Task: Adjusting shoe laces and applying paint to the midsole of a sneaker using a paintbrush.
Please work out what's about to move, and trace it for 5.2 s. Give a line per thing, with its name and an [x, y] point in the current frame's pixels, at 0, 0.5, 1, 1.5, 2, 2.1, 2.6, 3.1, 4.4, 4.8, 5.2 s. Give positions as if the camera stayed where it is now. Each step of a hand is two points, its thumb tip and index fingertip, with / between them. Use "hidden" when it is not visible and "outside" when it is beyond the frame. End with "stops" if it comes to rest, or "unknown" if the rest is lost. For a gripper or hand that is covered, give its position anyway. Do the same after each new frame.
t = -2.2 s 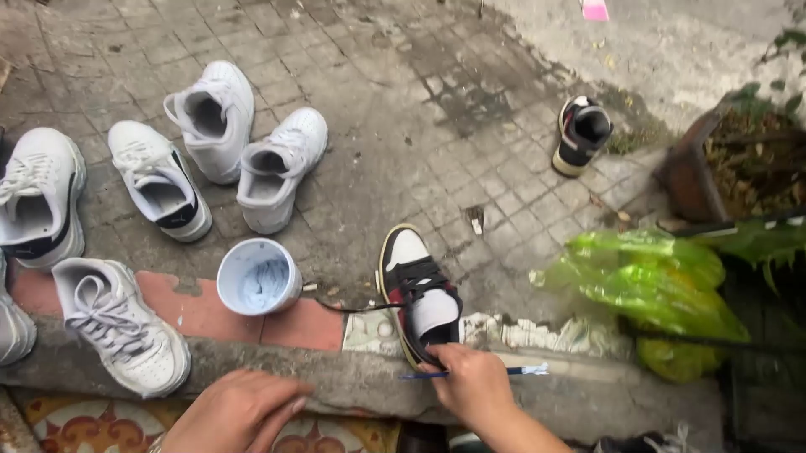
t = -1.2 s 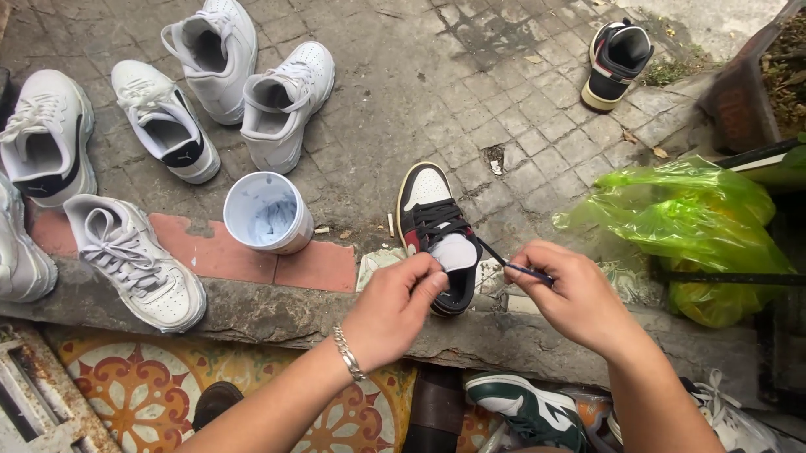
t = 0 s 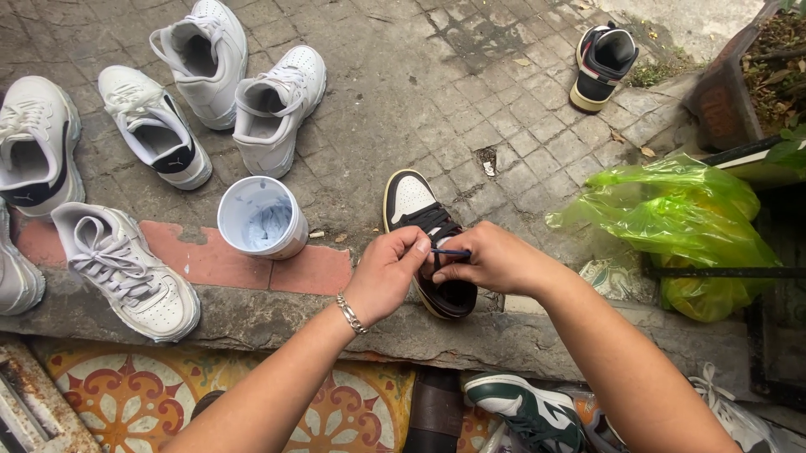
blue-handled paintbrush: [458, 253] [470, 247] [491, 213] [515, 235] [512, 221] [514, 219] [507, 221] [495, 212] [488, 250] [502, 248] [498, 241]
left hand: [423, 238]/[432, 261] [433, 259]/[442, 278] [431, 235]/[443, 245] [426, 251]/[430, 250] [429, 205]/[439, 209] [423, 207]/[433, 211] [443, 233]/[446, 223] [452, 243]/[445, 216] [441, 229]/[438, 224] [441, 228]/[439, 228] [443, 226]/[438, 220]
right hand: [435, 277]/[443, 277] [456, 265]/[451, 263] [455, 225]/[445, 208] [479, 250]/[481, 249] [462, 252]/[467, 251] [464, 249]/[471, 249] [456, 237]/[459, 231] [455, 242]/[463, 209] [453, 236]/[445, 230] [458, 231]/[447, 241] [456, 232]/[461, 231]

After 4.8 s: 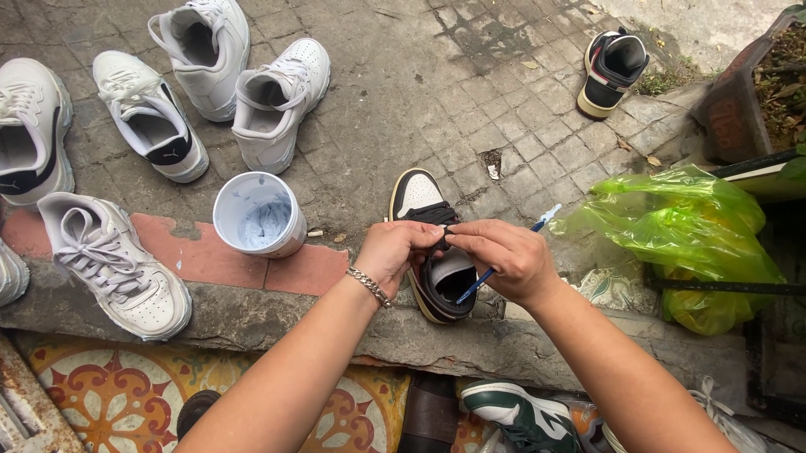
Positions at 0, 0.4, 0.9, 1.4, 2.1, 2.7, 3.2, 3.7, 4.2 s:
black, red and white low-top sneaker: [433, 244] [434, 245] [433, 244] [433, 244] [432, 250] outside outside outside [4, 129]
blue-handled paintbrush: [508, 255] [502, 247] [507, 250] [517, 252] [699, 279] [394, 174] [284, 212] [329, 174] [393, 252]
left hand: [443, 232]/[441, 231] [446, 229]/[441, 223] [443, 232]/[440, 226] [421, 227]/[420, 228] [462, 324]/[457, 302] outside outside outside outside/[36, 131]
right hand: [462, 236]/[451, 246] [459, 236]/[465, 235] [456, 237]/[452, 242] [472, 249]/[477, 252] [792, 294]/[707, 239] [351, 181]/[369, 178] [269, 224]/[271, 219] [316, 163]/[330, 163] [429, 246]/[442, 247]

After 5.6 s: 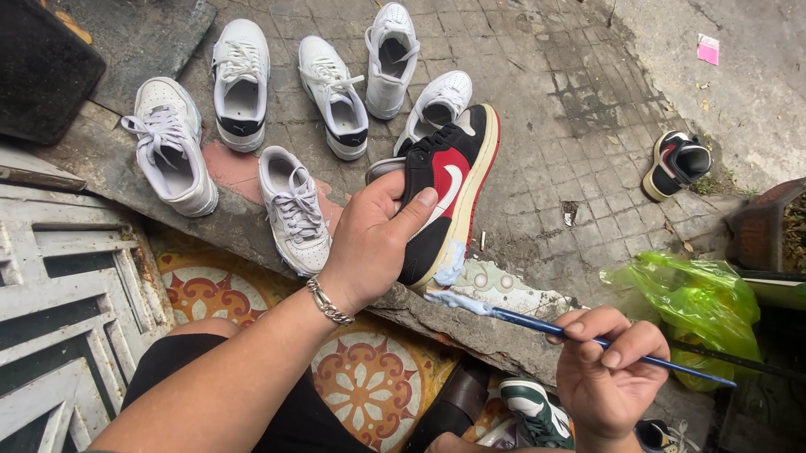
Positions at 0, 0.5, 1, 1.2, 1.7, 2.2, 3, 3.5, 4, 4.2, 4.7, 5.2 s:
black, red and white low-top sneaker: [446, 191] [444, 191] [443, 191] [448, 192] [469, 196] [470, 200] [489, 211] [494, 225] [496, 230] [496, 231] [495, 236] [493, 242]
blue-handled paintbrush: [577, 337] [579, 329] [584, 337] [582, 339] [593, 319] [605, 333] [612, 328] [609, 325] [632, 329] [617, 344] [647, 339] [675, 338]
left hand: [433, 193]/[448, 186] [435, 200]/[446, 190] [436, 202]/[444, 198] [439, 207]/[451, 195] [451, 224]/[452, 234] [447, 225]/[460, 220] [450, 246]/[449, 253] [454, 257]/[443, 270] [456, 262]/[454, 270] [455, 260]/[445, 273] stops
right hand: [590, 349]/[612, 363] [592, 338]/[610, 349] [593, 348]/[611, 360] [590, 349]/[608, 361] [608, 326]/[627, 339] [630, 333]/[640, 337] [628, 321]/[635, 329] [641, 324]/[649, 335] [659, 327]/[670, 341] [645, 345]/[660, 354] [664, 338]/[680, 353] [692, 333]/[710, 355]

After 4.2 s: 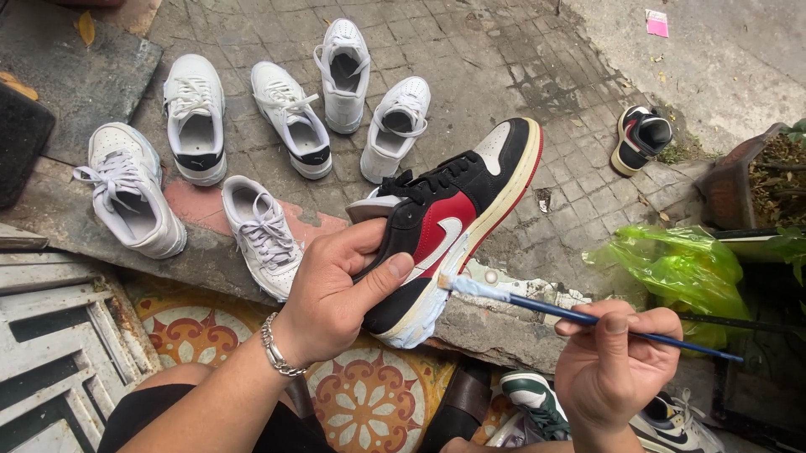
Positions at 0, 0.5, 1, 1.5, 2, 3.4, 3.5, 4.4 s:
black, red and white low-top sneaker: [446, 226] [447, 232] [446, 238] [441, 238] [443, 234] [436, 220] [437, 220] [414, 213]
blue-handled paintbrush: [589, 320] [616, 311] [643, 306] [639, 307] [610, 310] [579, 327] [588, 321] [589, 345]
left hand: [409, 261]/[403, 275] [410, 264]/[407, 276] [410, 266]/[404, 280] [405, 262]/[405, 275] [405, 262]/[411, 269] [413, 256]/[379, 280] [413, 256]/[375, 280] [394, 225]/[414, 212]
right hand: [615, 317]/[631, 324] [631, 307]/[649, 319] [657, 298]/[678, 316] [655, 303]/[673, 319] [621, 305]/[640, 313] [591, 321]/[610, 326] [601, 310]/[619, 318] [614, 343]/[628, 343]

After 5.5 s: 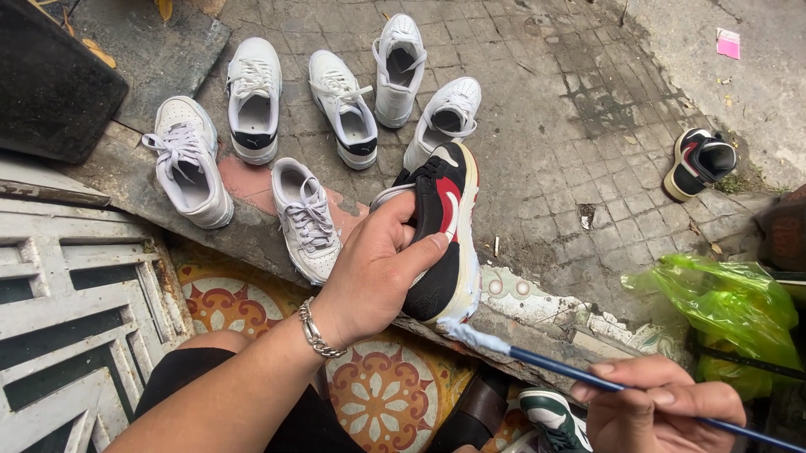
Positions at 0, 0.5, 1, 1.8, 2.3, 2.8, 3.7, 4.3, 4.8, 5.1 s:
black, red and white low-top sneaker: [441, 229] [440, 231] [443, 229] [381, 100] [418, 176] [450, 244] [457, 252] stops
blue-handled paintbrush: [623, 390] [644, 379] [632, 387] [455, 213] [587, 243] [672, 325] [646, 342] [655, 362] [651, 373] [670, 366]
left hand: [444, 239]/[455, 222] [443, 237]/[452, 222] [443, 236]/[456, 214] [376, 171]/[367, 133] [408, 163]/[392, 180] [436, 228]/[422, 251] [447, 233]/[433, 256] [444, 234]/[437, 254] [446, 235]/[433, 260] [446, 239]/[431, 265]
right hand: [639, 399]/[667, 399] [669, 385]/[699, 392] [665, 401]/[690, 400] [437, 214]/[445, 214] [606, 235]/[612, 240] [687, 328]/[708, 347] [651, 343]/[667, 361] [649, 358]/[667, 378] [643, 370]/[660, 390] [664, 360]/[684, 383]

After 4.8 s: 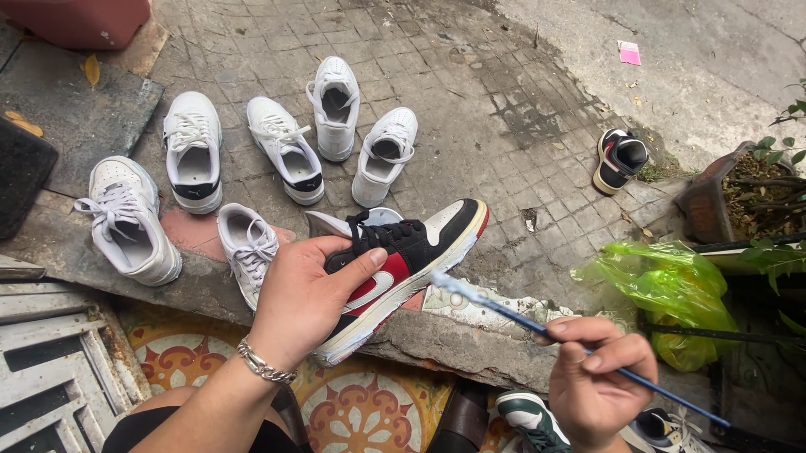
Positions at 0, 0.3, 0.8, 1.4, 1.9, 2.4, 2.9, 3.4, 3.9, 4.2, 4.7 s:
blue-handled paintbrush: [579, 350] [595, 341] [598, 325] [611, 318] [617, 328] [605, 340] [603, 323] [618, 322] [588, 346] [577, 354] [612, 325]
left hand: [382, 253]/[374, 278] [382, 256]/[372, 283] [378, 262]/[371, 272] [377, 268]/[367, 281] [375, 268]/[365, 280] [375, 269]/[365, 280] [376, 271]/[362, 285] [376, 271]/[359, 285] [377, 266]/[361, 286] [379, 267]/[358, 291] [378, 272]/[365, 287]
right hand: [572, 348]/[589, 364] [590, 336]/[609, 354] [606, 321]/[623, 337] [612, 312]/[632, 327] [614, 320]/[633, 340] [605, 332]/[628, 348] [605, 308]/[628, 324] [621, 309]/[640, 323] [573, 331]/[607, 349] [557, 341]/[590, 356] [616, 314]/[635, 326]

